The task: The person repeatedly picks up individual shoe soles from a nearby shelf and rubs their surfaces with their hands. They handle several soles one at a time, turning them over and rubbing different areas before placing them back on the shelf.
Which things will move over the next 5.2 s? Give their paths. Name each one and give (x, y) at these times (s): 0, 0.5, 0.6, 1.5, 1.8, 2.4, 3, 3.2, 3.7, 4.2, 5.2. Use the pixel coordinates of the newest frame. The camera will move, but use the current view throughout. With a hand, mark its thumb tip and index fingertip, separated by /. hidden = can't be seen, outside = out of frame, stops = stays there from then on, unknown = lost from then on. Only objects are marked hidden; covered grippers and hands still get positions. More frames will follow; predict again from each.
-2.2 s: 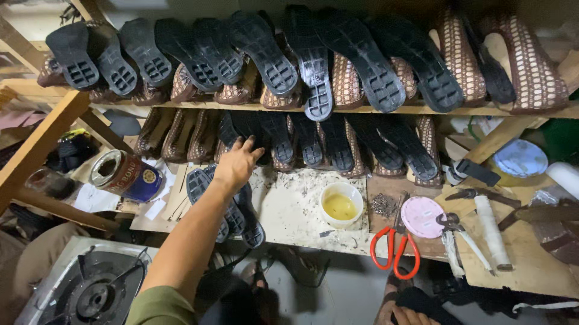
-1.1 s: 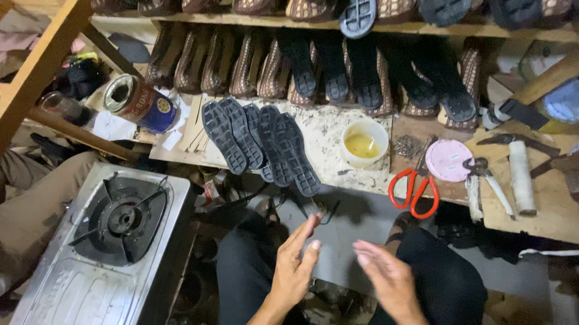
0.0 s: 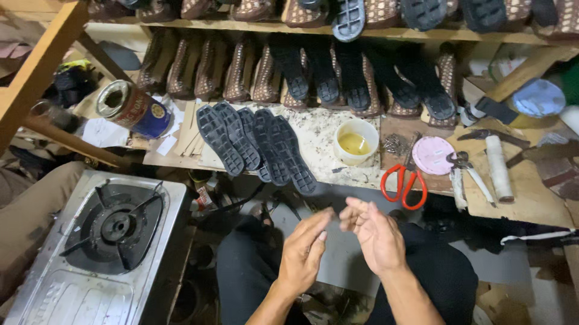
black rubber shoe sole: (293, 155) (293, 155) (292, 158) (267, 218) (283, 228) (274, 232) (274, 250) (287, 256) (297, 263) (294, 251) (304, 258)
left hand: (324, 237)/(329, 217) (280, 240)/(297, 244) (285, 253)/(293, 251) (255, 212)/(263, 205) (274, 231)/(283, 224) (272, 238)/(276, 231) (266, 249)/(269, 232) (276, 249)/(282, 230) (286, 252)/(293, 229) (282, 241)/(286, 222) (297, 260)/(299, 230)
right hand: (368, 208)/(352, 209) (324, 215)/(321, 202) (303, 203)/(309, 181) (307, 262)/(303, 244) (337, 247)/(334, 231) (344, 196)/(349, 171) (344, 159)/(355, 154) (344, 184)/(344, 187) (329, 243)/(302, 238) (320, 245)/(297, 241) (294, 249)/(284, 222)

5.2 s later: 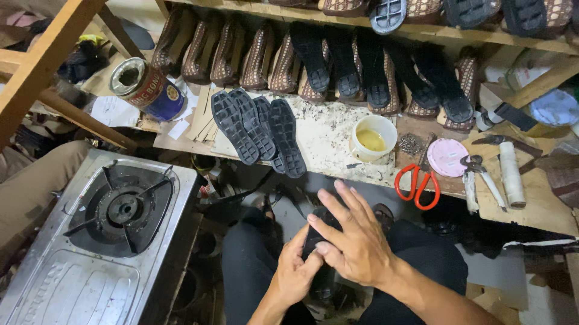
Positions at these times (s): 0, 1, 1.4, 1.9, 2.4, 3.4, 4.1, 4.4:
black rubber shoe sole: (319, 251) (302, 252) (316, 254) (302, 227) (299, 240) (322, 239) (316, 225) (304, 209)
left hand: (321, 251)/(323, 221) (301, 260)/(300, 223) (311, 253)/(310, 216) (288, 220)/(292, 200) (298, 245)/(300, 228) (320, 257)/(329, 222) (314, 238)/(317, 212) (308, 225)/(305, 200)
right hand: (323, 240)/(315, 212) (368, 171)/(369, 172) (343, 250)/(323, 252) (333, 263)/(324, 231) (352, 156)/(362, 135) (359, 241)/(332, 229) (355, 249)/(337, 246) (353, 254)/(333, 245)

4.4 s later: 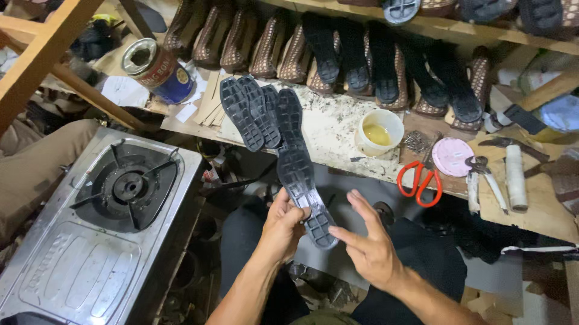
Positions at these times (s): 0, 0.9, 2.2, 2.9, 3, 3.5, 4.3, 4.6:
black rubber shoe sole: (305, 195) (337, 245) (326, 245) (322, 229) (324, 228) (310, 236) (296, 215) (312, 212)
left hand: (307, 210)/(306, 186) (306, 247)/(328, 227) (324, 247)/(339, 211) (319, 233)/(326, 208) (323, 254)/(330, 215) (303, 247)/(315, 211) (292, 223)/(292, 194) (313, 240)/(308, 197)
right hand: (350, 241)/(331, 230) (358, 217)/(351, 169) (357, 223)/(339, 209) (346, 244)/(340, 223) (348, 241)/(341, 223) (344, 245)/(328, 240) (354, 254)/(335, 253) (348, 248)/(349, 204)

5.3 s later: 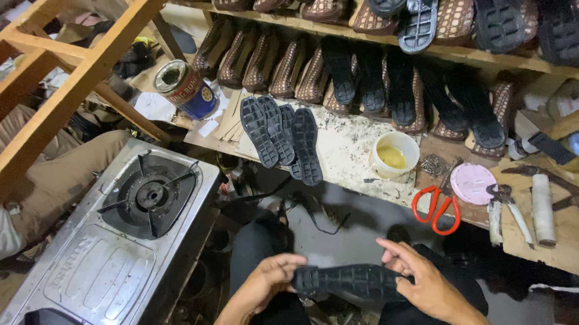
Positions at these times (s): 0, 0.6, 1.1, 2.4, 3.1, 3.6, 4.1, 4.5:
black rubber shoe sole: (348, 282) (350, 287) (271, 198) (212, 54) stops
black rubber shoe sole: (258, 132) (258, 132) (258, 132) (258, 132) (256, 129) (279, 241) (275, 252) (319, 262)
left hand: (291, 271)/(306, 261) (306, 289)/(317, 267) (236, 215)/(242, 189) (237, 81)/(228, 72) (260, 99)/(257, 104) (280, 226)/(291, 222) (283, 242)/(288, 229) (325, 248)/(335, 237)
right hand: (397, 283)/(378, 241) (396, 279)/(375, 241) (373, 247)/(376, 221) (352, 227)/(357, 214) (358, 234)/(364, 223) (387, 181)/(393, 163) (391, 165)/(400, 164) (365, 262)/(355, 235)

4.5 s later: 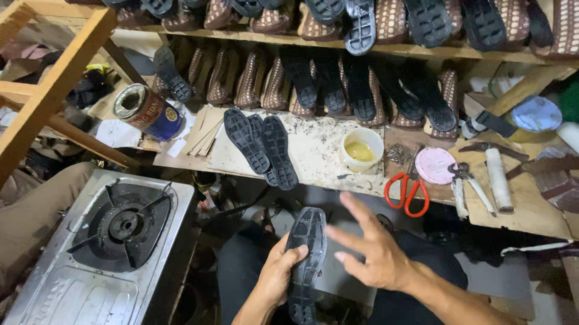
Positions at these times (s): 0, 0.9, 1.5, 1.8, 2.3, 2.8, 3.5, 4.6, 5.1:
black rubber shoe sole: (305, 264) (308, 256) (315, 252) (313, 252) (291, 246) (295, 243) (306, 222) (318, 266) (294, 263)
left hand: (305, 249)/(314, 236) (302, 237)/(309, 223) (310, 275)/(317, 239) (309, 273)/(318, 239) (289, 264)/(293, 237) (289, 263)/(297, 238) (300, 237)/(307, 218) (321, 279)/(324, 250) (297, 274)/(297, 246)
right hand: (343, 255)/(330, 232) (347, 267)/(329, 258) (339, 264)/(323, 244) (348, 263)/(326, 253) (360, 205)/(351, 193) (350, 179)/(359, 173) (345, 257)/(324, 248) (336, 225)/(329, 191) (342, 175)/(353, 162)

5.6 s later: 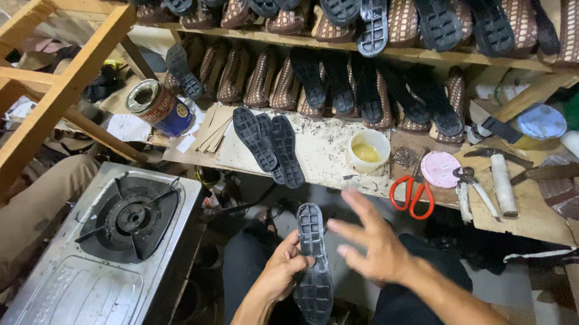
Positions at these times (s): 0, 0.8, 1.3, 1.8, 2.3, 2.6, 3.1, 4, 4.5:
black rubber shoe sole: (313, 262) (319, 256) (322, 258) (312, 240) (302, 229) (293, 220) (301, 229) (331, 264) (310, 268)
left hand: (312, 262)/(318, 231) (319, 256)/(322, 229) (321, 279)/(327, 233) (314, 269)/(315, 222) (307, 251)/(301, 209) (303, 242)/(293, 205) (306, 252)/(298, 212) (263, 263)/(284, 254) (267, 285)/(282, 266)
right hand: (346, 248)/(333, 227) (352, 267)/(341, 259) (350, 252)/(337, 240) (349, 258)/(331, 249) (347, 259)/(331, 259) (345, 258)/(328, 256) (352, 252)/(330, 252) (375, 259)/(356, 223) (367, 252)/(357, 218)

